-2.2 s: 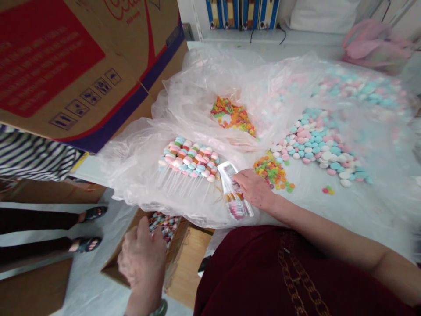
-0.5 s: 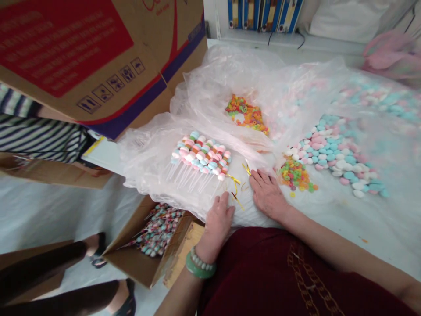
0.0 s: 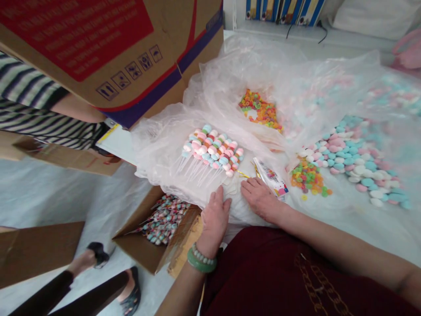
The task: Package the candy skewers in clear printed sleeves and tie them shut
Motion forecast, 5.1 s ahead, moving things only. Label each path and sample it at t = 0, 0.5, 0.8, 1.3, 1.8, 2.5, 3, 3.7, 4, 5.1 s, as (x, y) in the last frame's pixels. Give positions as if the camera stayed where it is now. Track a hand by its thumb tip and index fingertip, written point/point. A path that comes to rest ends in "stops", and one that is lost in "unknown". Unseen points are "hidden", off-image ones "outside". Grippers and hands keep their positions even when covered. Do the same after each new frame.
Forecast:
gold twist ties: (245, 176) (245, 176) (241, 187) (245, 183) (249, 179) stops
translucent plastic sheet: (181, 158) (181, 158) (181, 158) (181, 158) (181, 164) (173, 166) (177, 164) (182, 159) stops
left hand: (227, 200)/(221, 188) (228, 200)/(218, 187) (227, 200)/(226, 194) (224, 188)/(226, 190) (217, 205)/(224, 208) (211, 175)/(223, 169) (221, 195)/(228, 195) (246, 209)/(249, 191) (246, 190)/(249, 186) (251, 207)/(253, 210)
right hand: (246, 195)/(242, 194) (238, 191)/(237, 193) (250, 185)/(249, 188) (252, 195)/(251, 200) (247, 206)/(245, 212) (231, 206)/(219, 193) (257, 202)/(245, 196) (271, 178)/(265, 180) (272, 181)/(264, 181) (306, 211)/(304, 217)

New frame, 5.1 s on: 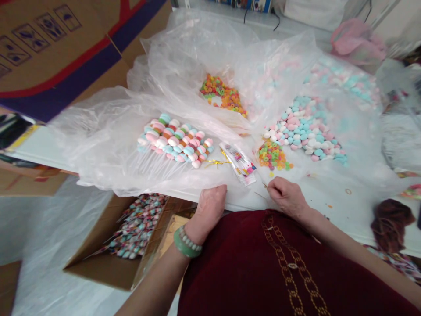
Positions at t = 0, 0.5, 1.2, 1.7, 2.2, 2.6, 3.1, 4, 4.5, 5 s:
stack of clear printed sleeves: (238, 163) (238, 163) (234, 164) (241, 169) (249, 170) (241, 167) (244, 164) stops
single clear printed sleeve: hidden hidden hidden hidden hidden (237, 162) (223, 168) (154, 183) (205, 159) (207, 147)
marshmallow candy skewer: hidden hidden hidden hidden hidden hidden (201, 149) (201, 153) (226, 138) (244, 136)
left hand: (223, 196)/(226, 198) (220, 173)/(221, 173) (233, 210)/(234, 212) (233, 201)/(239, 183) (240, 191)/(241, 182) (237, 174)/(237, 174) (229, 163)/(231, 165) (156, 175)/(158, 172) (214, 151)/(213, 155) (205, 147)/(206, 144)
right hand: (272, 188)/(271, 193) (251, 178)/(251, 184) (237, 181)/(236, 186) (251, 155)/(241, 150) (247, 163)/(250, 164) (246, 158)/(250, 159) (230, 172)/(235, 171) (187, 172)/(190, 175) (220, 168)/(220, 175) (255, 161)/(259, 172)

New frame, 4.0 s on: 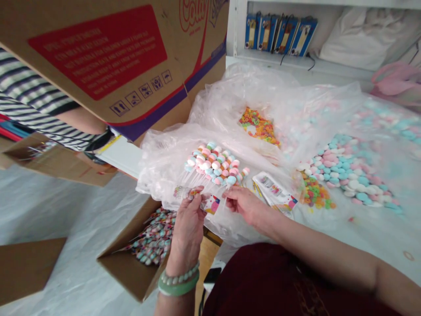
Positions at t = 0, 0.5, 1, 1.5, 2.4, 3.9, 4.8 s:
single clear printed sleeve: (199, 199) (246, 186) (245, 173) (244, 171) (249, 170) (257, 170) (258, 167)
marshmallow candy skewer: (239, 177) (270, 171) (284, 169) (276, 188) (271, 190) (268, 186) (268, 179)
left hand: (203, 193)/(202, 189) (256, 181)/(252, 183) (242, 171)/(245, 170) (241, 168)/(244, 168) (258, 171)/(257, 173) (271, 178)/(272, 180) (264, 168)/(271, 176)
right hand: (225, 193)/(227, 196) (262, 199)/(260, 205) (293, 195)/(297, 208) (299, 211)/(294, 215) (288, 211)/(285, 217) (279, 204)/(277, 211) (276, 196)/(277, 199)

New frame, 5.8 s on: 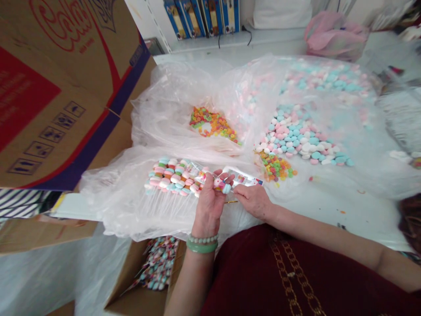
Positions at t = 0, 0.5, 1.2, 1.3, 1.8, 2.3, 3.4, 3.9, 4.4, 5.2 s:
left hand: (209, 171)/(220, 172) (200, 173)/(213, 171) (208, 172)/(208, 170) (207, 172)/(207, 171) (207, 172)/(210, 170) (209, 171)/(212, 172) (206, 176)/(208, 172) (204, 176)/(205, 173) (210, 172)/(214, 173) (210, 171)/(211, 172)
right hand: (235, 193)/(236, 198) (231, 197)/(231, 201) (234, 192)/(236, 196) (235, 194)/(238, 195) (234, 205)/(234, 200) (229, 196)/(230, 197) (231, 196)/(230, 201) (232, 200)/(233, 205) stops

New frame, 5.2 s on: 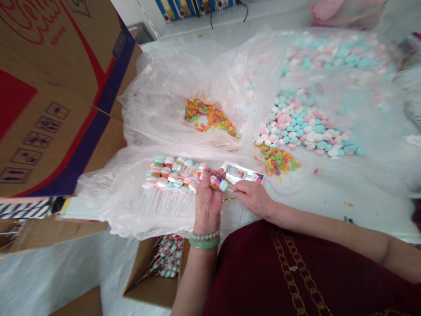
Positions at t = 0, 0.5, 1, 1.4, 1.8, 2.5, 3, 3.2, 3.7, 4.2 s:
left hand: (207, 169)/(209, 169) (215, 170)/(220, 170) (195, 168)/(203, 170) (197, 172)/(205, 173) (194, 172)/(203, 173) (212, 168)/(218, 170) (202, 165)/(209, 168) (204, 165)/(208, 169) (193, 166)/(206, 166) (201, 170)/(208, 170)
right hand: (233, 196)/(235, 199) (230, 195)/(230, 196) (234, 196)/(226, 193) (231, 199)/(221, 197) (231, 199)/(220, 198) (236, 187)/(237, 188) (235, 185)/(235, 188) (235, 187)/(234, 192) (231, 196)/(230, 200) (237, 192)/(240, 196)

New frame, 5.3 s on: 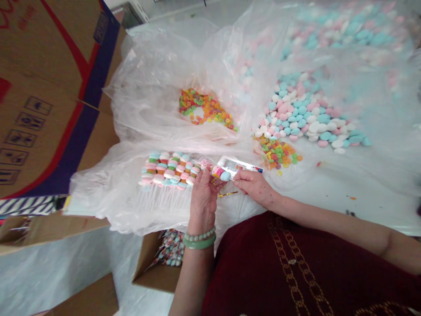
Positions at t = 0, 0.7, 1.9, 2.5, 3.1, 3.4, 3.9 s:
left hand: (210, 167)/(212, 170) (217, 170)/(217, 182) (208, 164)/(208, 166) (219, 164)/(222, 165) (204, 160)/(213, 164) (203, 162)/(209, 165) (212, 167)/(218, 169)

